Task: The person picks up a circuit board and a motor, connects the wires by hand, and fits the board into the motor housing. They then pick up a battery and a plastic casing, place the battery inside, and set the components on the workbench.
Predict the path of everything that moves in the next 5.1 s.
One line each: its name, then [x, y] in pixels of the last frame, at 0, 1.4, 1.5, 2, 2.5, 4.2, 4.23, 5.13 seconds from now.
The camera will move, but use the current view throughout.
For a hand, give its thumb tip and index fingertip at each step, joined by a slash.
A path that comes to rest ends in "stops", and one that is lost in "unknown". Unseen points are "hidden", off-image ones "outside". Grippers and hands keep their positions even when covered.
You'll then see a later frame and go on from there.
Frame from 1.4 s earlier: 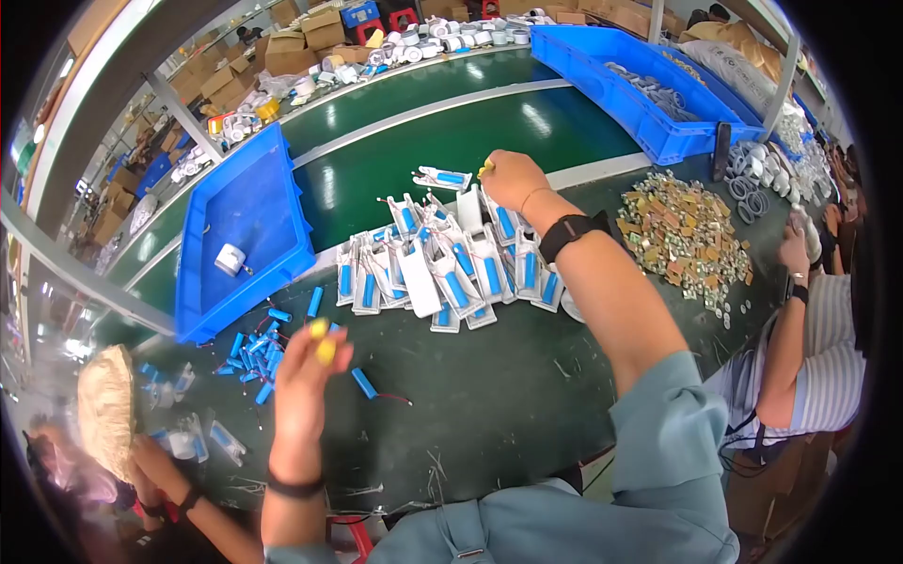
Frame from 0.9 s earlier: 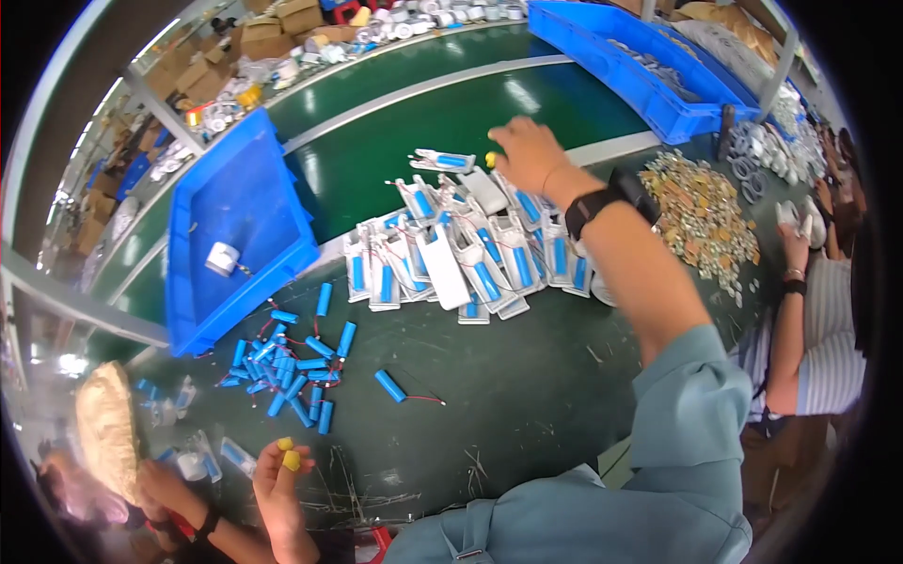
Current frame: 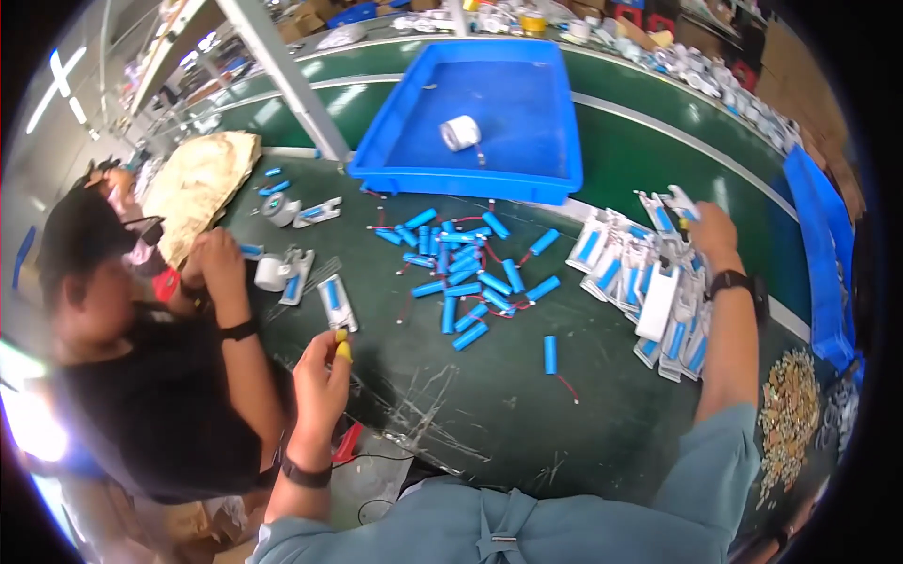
white fan motor head with wired circuit board: hidden [694, 445] [700, 442] [703, 449] [670, 449] [585, 404] stops
white plastic casing with blue battery: [336, 303] [414, 377] [423, 378] [431, 384] [446, 382] [498, 448] [497, 449] [502, 442]
white plastic casing with blue battery: [683, 206] [733, 426] stops
left hand: [342, 349]/[339, 334] [392, 395]/[407, 371] [399, 395]/[415, 373] [393, 389]/[406, 367] [439, 379]/[450, 365] [526, 464]/[545, 455] stops
right hand: [690, 222]/[697, 214] [690, 484]/[691, 463] [686, 490]/[695, 469] [669, 500]/[689, 486] [628, 484]/[617, 477] [552, 476]/[546, 471] stops

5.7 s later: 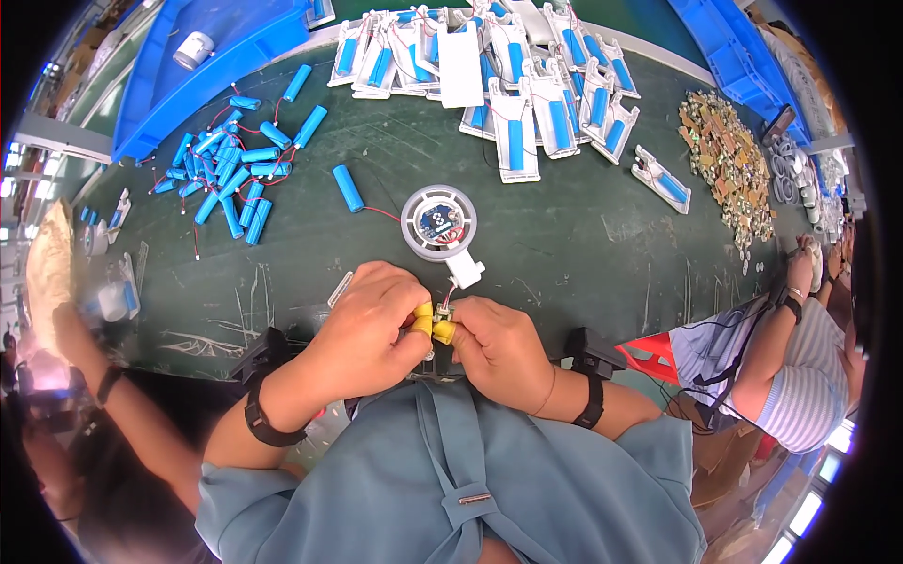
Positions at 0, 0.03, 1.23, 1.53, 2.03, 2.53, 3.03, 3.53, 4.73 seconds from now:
white fan motor head with wired circuit board: [439, 223] [438, 223] [434, 236] [437, 237] [437, 237] [452, 239] [204, 306] [130, 298] [130, 298]
white fan motor head with wired circuit board: hidden hidden hidden hidden hidden hidden [690, 129] [690, 129] [656, 140]
white plastic casing with blue battery: [364, 310] [364, 310] [360, 298] [381, 318] [373, 314] [360, 291] [180, 286] [138, 260] [138, 260]
blue cylindrical battery with red wire: [348, 188] [348, 188] [348, 188] [348, 188] [348, 188] [348, 188] [348, 188] [343, 177] [296, 188]
left hand: [412, 331]/[423, 309] [412, 331]/[423, 309] [402, 343]/[419, 321] [367, 334]/[383, 303] [342, 307]/[353, 281] [422, 325]/[428, 303] [164, 323]/[158, 298] [338, 254]/[358, 204] [324, 261]/[345, 229]
right hand: [453, 333]/[451, 323] [453, 332]/[450, 323] [452, 335]/[432, 331] [490, 334]/[477, 317] [539, 302]/[532, 284] [550, 297]/[540, 282] [547, 296]/[536, 281] [537, 304]/[534, 281] [626, 101]/[628, 93]

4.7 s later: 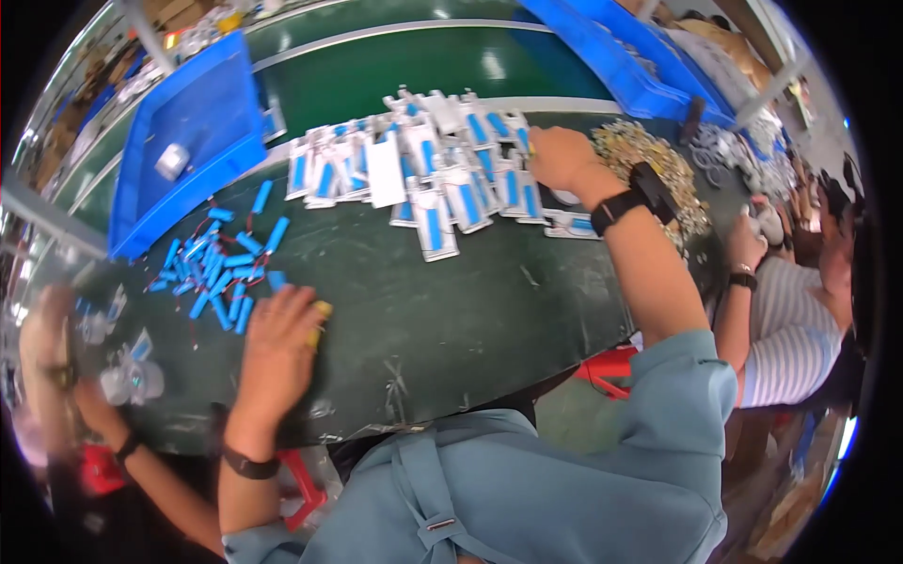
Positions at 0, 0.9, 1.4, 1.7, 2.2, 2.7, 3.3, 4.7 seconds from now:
white fan motor head with wired circuit board: [564, 188] [617, 186] [567, 248] [526, 270] [509, 288] [513, 288] [508, 294] [496, 302]
white plastic casing with blue battery: [571, 224] [590, 223] [381, 305] [362, 321] [359, 328] [370, 317] [391, 345] [385, 351]
blue cylindrical battery with red wire: [278, 282] hidden hidden [252, 250] stops
left hand: [305, 343]/[320, 314] [568, 285]/[578, 243] [382, 405]/[387, 360] [309, 390]/[332, 363] [356, 389]/[373, 377] [369, 381]/[393, 366] [415, 373]/[430, 359] [426, 372]/[439, 357]
right hand: [540, 160]/[542, 152] [604, 160]/[596, 152] [525, 317]/[508, 293] [492, 353]/[478, 349] [466, 369]/[451, 362] [471, 370]/[455, 364] [466, 379]/[460, 382] [465, 379]/[453, 372]

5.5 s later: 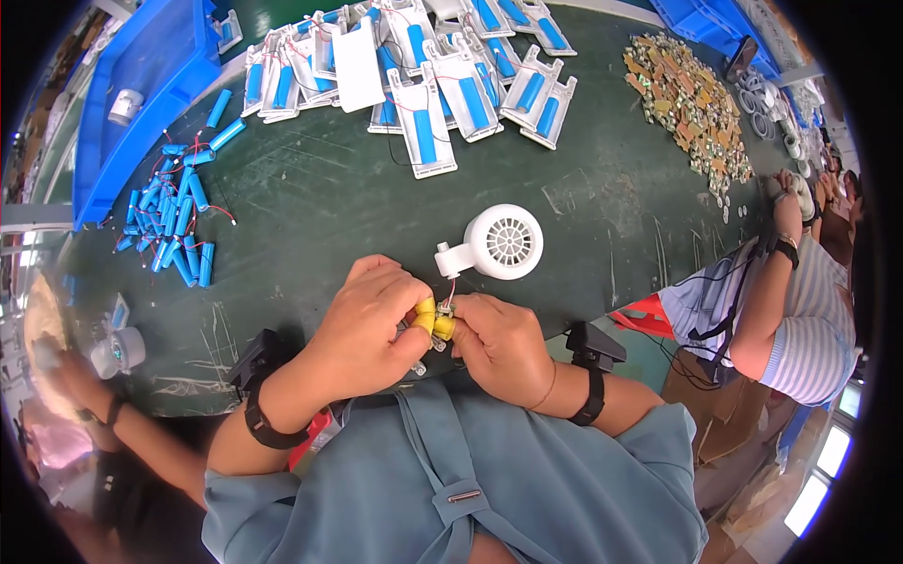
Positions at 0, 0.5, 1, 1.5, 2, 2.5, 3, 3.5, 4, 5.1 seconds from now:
white fan motor head with wired circuit board: [504, 241] [505, 244] [495, 247] [488, 248] [486, 249] [467, 245] [219, 275] [119, 276] [82, 277] [82, 277]
white fan motor head with wired circuit board: hidden hidden hidden hidden hidden hidden [718, 152] [718, 152] [602, 95] [593, 162]
white plastic casing with blue battery: [388, 338] [378, 320] [360, 299] [353, 310] [356, 310] [345, 320] [196, 357] [129, 301] [100, 270] [100, 270]
white plastic casing with blue battery: [423, 128] [423, 128] [423, 128] [423, 128] [423, 128] [423, 128] [423, 128] [423, 128] [423, 128] [393, 162]
left hand: [416, 325]/[420, 307] [408, 330]/[417, 305] [408, 330]/[410, 296] [402, 331]/[413, 294] [401, 333]/[418, 295] [383, 342]/[394, 296] [179, 317]/[188, 287] [90, 279]/[90, 290] [161, 281]/[146, 257] [365, 231]/[371, 189]
right hand: [455, 322]/[446, 311] [445, 332]/[444, 313] [515, 303]/[553, 236] [477, 287]/[508, 214] [473, 287]/[506, 215] [468, 303]/[521, 214] [503, 284]/[506, 233] [486, 287]/[485, 245] [587, 111]/[600, 65] [572, 253]/[564, 233]

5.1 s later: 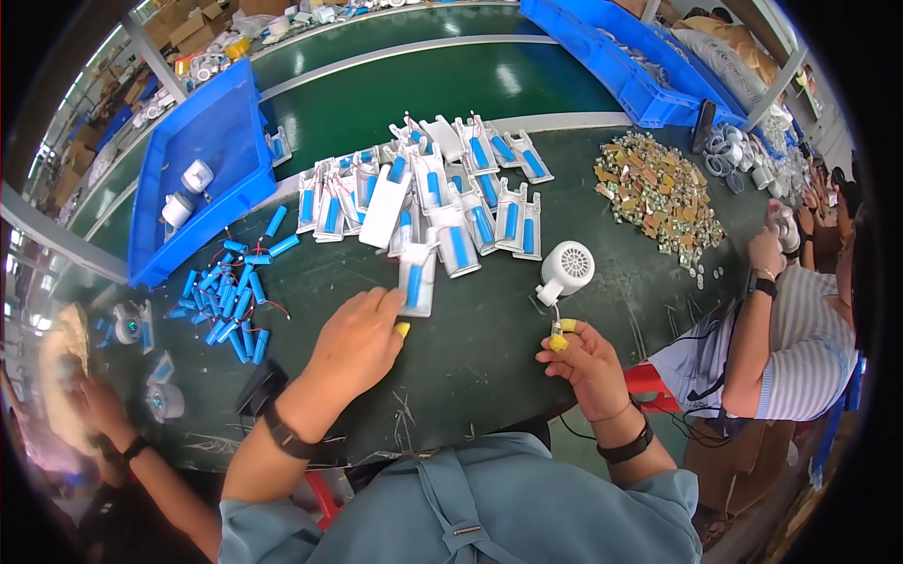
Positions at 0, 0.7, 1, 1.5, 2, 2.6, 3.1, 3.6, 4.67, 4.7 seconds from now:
white fan motor head with wired circuit board: [567, 266] [504, 342] [504, 344] [503, 343] [504, 344] [504, 346] stops
white plastic casing with blue battery: [416, 279] [405, 373] [404, 379] [405, 406] [405, 411] [430, 425] [431, 425] [434, 427] [423, 434] [423, 433]
white plastic casing with blue battery: [456, 243] [376, 336] [381, 337] [401, 362] [371, 295] stops
left hand: [394, 332]/[400, 299] [372, 371]/[374, 347] [376, 355]/[385, 331] [377, 384]/[386, 373] [389, 402]/[402, 385] [435, 423]/[435, 402] [438, 419]/[439, 399] [432, 419]/[440, 402] [422, 418]/[435, 403] [421, 417]/[434, 402]
right hand: [558, 341]/[551, 327] [465, 406]/[454, 395] [466, 412]/[454, 397] [469, 412]/[458, 398] [469, 409]/[458, 399] [473, 414]/[461, 412] [472, 413]/[465, 415] [471, 416]/[464, 417] [469, 413]/[466, 408] [468, 414]/[461, 410]

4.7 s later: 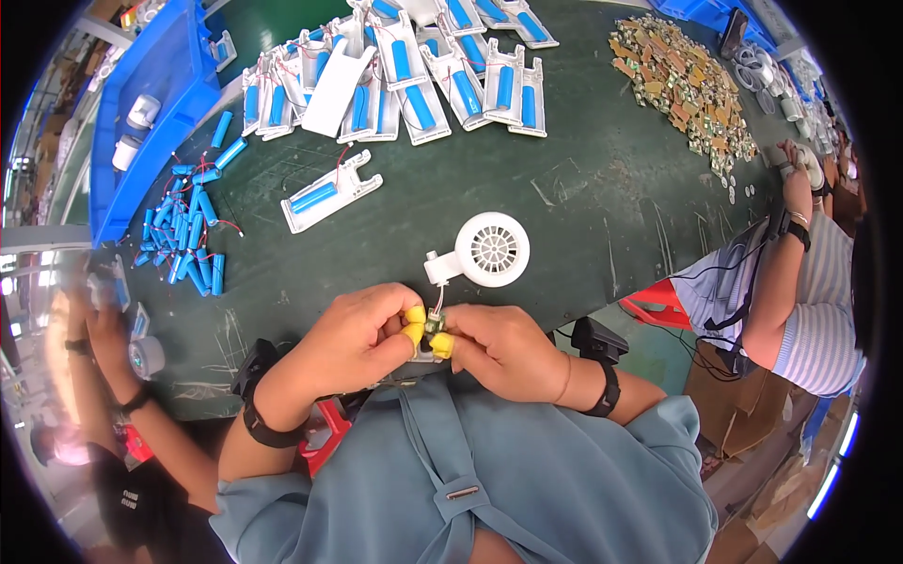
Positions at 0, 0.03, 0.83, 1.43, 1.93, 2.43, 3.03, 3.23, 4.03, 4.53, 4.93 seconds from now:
white fan motor head with wired circuit board: [491, 250] [490, 250] [484, 253] [484, 253] [479, 261] [439, 253] [130, 302] [113, 318] hidden hidden hidden
white fan motor head with wired circuit board: hidden hidden hidden [570, 110] [570, 110] [570, 110] [570, 110] [570, 110] [570, 110] [551, 179] [496, 232]
white plastic casing with blue battery: [406, 355] [406, 354] [406, 354] [400, 353] [388, 368] [382, 369] [108, 344] [121, 330] hidden hidden hidden
white plastic casing with blue battery: [326, 195] [326, 195] [326, 195] [326, 195] [326, 195] [326, 195] [326, 195] [326, 195] [336, 270] [353, 291] [366, 324]
left hand: [401, 339]/[415, 320] [400, 339]/[414, 319] [394, 339]/[414, 312] [393, 341]/[409, 319] [373, 357]/[393, 338] [373, 353]/[385, 332] [83, 358]/[79, 339] [93, 344]/[90, 332] [316, 309]/[319, 257] [339, 282]/[337, 251] [359, 310]/[369, 291]
right hand: [457, 333]/[452, 326] [456, 334]/[447, 329] [451, 329]/[439, 336] [503, 314]/[524, 272] [473, 308]/[516, 208] [452, 302]/[483, 218] [487, 291]/[488, 234] [486, 290]/[484, 236] [613, 224]/[629, 177] [522, 263]/[511, 253] [450, 315]/[437, 312]

